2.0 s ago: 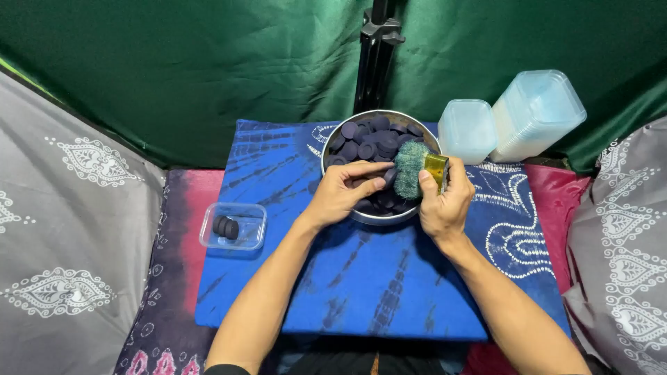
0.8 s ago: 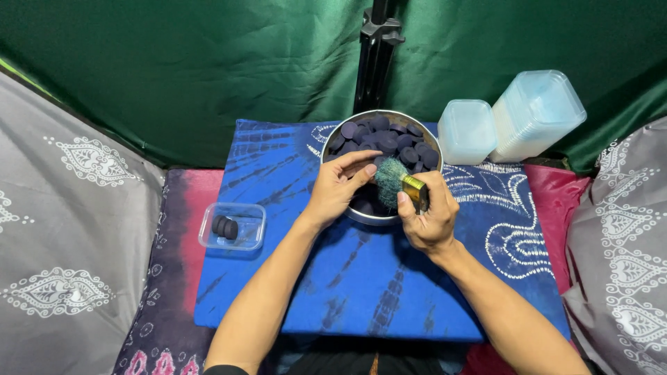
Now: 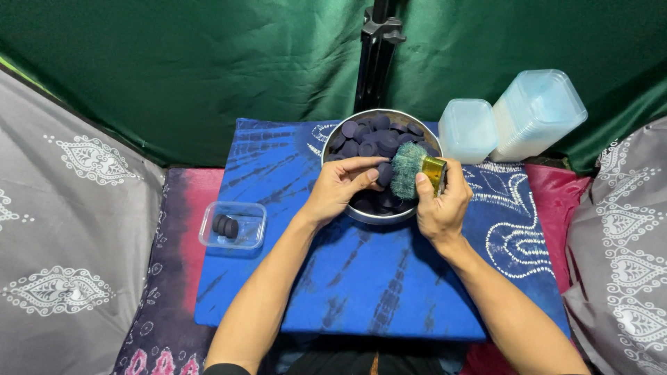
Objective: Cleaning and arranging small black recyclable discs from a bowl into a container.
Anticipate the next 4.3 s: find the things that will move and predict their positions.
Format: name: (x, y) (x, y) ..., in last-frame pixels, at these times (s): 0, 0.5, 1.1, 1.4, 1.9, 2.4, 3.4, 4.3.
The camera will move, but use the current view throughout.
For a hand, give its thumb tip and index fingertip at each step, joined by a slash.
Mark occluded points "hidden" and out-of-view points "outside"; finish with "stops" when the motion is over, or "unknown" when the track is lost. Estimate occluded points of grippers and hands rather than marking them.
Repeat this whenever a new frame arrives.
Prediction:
green-bristled brush with gold handle: (418, 172) (417, 174) (409, 180) (403, 183) (397, 185) (401, 185) (415, 176) (423, 173)
small black disc: (384, 174) (389, 176) (383, 174) (378, 170) (373, 164) (373, 163) (382, 170) (389, 180)
left hand: (377, 170)/(384, 155) (385, 180)/(387, 162) (386, 174)/(387, 160) (381, 169)/(381, 157) (375, 161)/(375, 153) (368, 158)/(373, 150) (374, 167)/(381, 152) (384, 178)/(389, 162)
right hand: (423, 175)/(431, 168) (418, 177)/(427, 170) (408, 187)/(417, 179) (402, 192)/(411, 182) (395, 196)/(405, 184) (402, 191)/(409, 181) (423, 177)/(426, 172) (429, 177)/(434, 171)

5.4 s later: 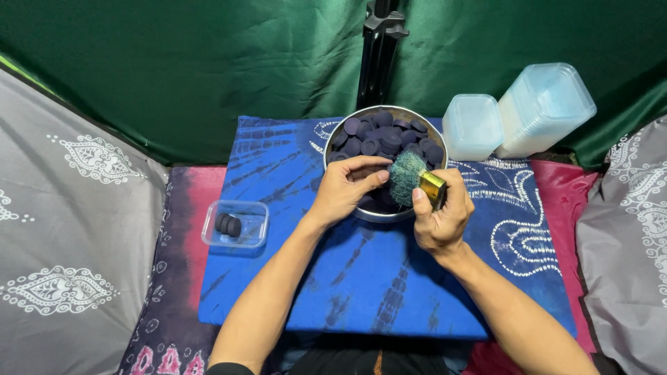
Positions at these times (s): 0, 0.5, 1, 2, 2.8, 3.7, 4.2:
small black disc: (389, 174) (383, 168) (379, 163) (384, 172) (389, 175) stops
left hand: (389, 174)/(389, 156) (385, 167)/(384, 153) (376, 160)/(377, 150) (379, 168)/(384, 154) (390, 175)/(389, 157) (383, 172)/(387, 154) (393, 180)/(392, 160)
right hand: (421, 186)/(428, 179) (408, 194)/(417, 187) (410, 192)/(418, 184) (428, 176)/(432, 171) (421, 185)/(429, 179) (429, 175)/(435, 169) (428, 183)/(434, 176)

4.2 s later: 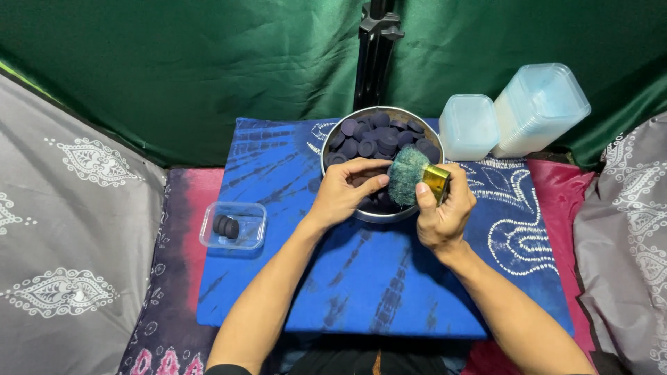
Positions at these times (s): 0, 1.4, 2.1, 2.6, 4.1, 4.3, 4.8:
green-bristled brush with gold handle: (419, 176) (425, 171) (412, 181) (405, 182) (412, 173) (422, 169) (425, 163)
small black disc: (389, 175) (392, 178) (384, 172) (375, 163) (380, 165) (389, 172) (386, 172)
left hand: (390, 180)/(389, 160) (388, 183)/(389, 163) (385, 175)/(384, 154) (371, 160)/(374, 147) (377, 166)/(376, 148) (387, 174)/(387, 155) (382, 172)/(385, 153)
right hand: (425, 182)/(431, 176) (429, 174)/(437, 168) (414, 189)/(422, 183) (410, 185)/(418, 180) (418, 178)/(425, 171) (427, 177)/(435, 168) (431, 171)/(438, 162)

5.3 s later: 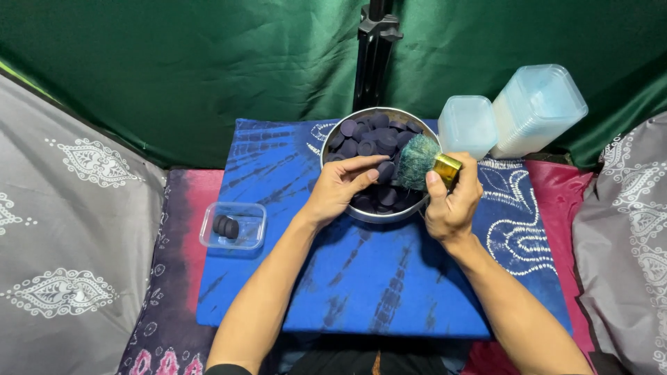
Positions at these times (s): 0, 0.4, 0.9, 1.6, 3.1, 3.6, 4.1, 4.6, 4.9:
green-bristled brush with gold handle: (426, 165) (417, 168) (426, 161) (405, 174) (421, 166) (412, 172) (417, 166) (415, 167) (414, 170)
small black disc: (385, 172) (383, 172) (377, 163) (375, 160) (381, 168) (380, 171) (383, 175) (380, 169) (375, 164)
left hand: (377, 171)/(384, 154) (378, 171)/(384, 154) (370, 165)/(373, 144) (373, 166)/(373, 143) (377, 171)/(381, 151) (376, 172)/(384, 153) (380, 177)/(387, 159) (374, 170)/(381, 152) (369, 164)/(377, 146)
right hand: (435, 171)/(441, 162) (422, 170)/(429, 163) (436, 166)/(439, 157) (410, 178)/(416, 170) (428, 173)/(436, 163) (415, 175)/(424, 166) (421, 171)/(430, 162) (420, 172)/(428, 164) (419, 176)/(426, 167)

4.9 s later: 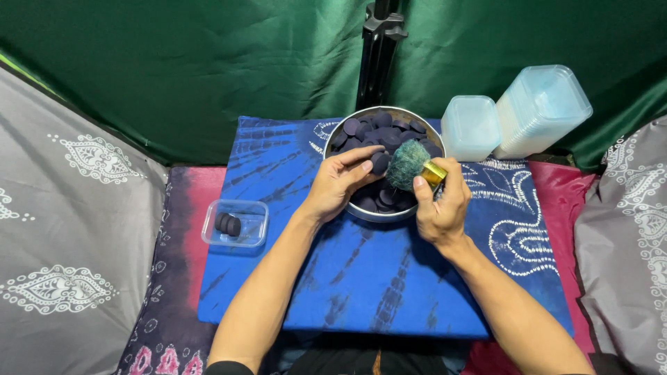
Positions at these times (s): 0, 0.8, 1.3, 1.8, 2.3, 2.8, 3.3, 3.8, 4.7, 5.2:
green-bristled brush with gold handle: (417, 169) (405, 176) (403, 177) (421, 164) (418, 166) (420, 160) (405, 164) (404, 162) (414, 161) (412, 165)
left hand: (372, 162)/(380, 145) (372, 158)/(376, 141) (367, 154)/(370, 135) (376, 164)/(368, 133) (389, 177)/(363, 128) (388, 180)/(375, 143) (381, 176)/(373, 148) stops
right hand: (422, 175)/(429, 166) (407, 179)/(416, 171) (406, 180)/(414, 171) (425, 169)/(436, 158) (425, 169)/(432, 158) (427, 164)/(434, 152) (410, 169)/(415, 154) (409, 168)/(415, 153) (421, 167)/(427, 154) (421, 167)/(425, 157)

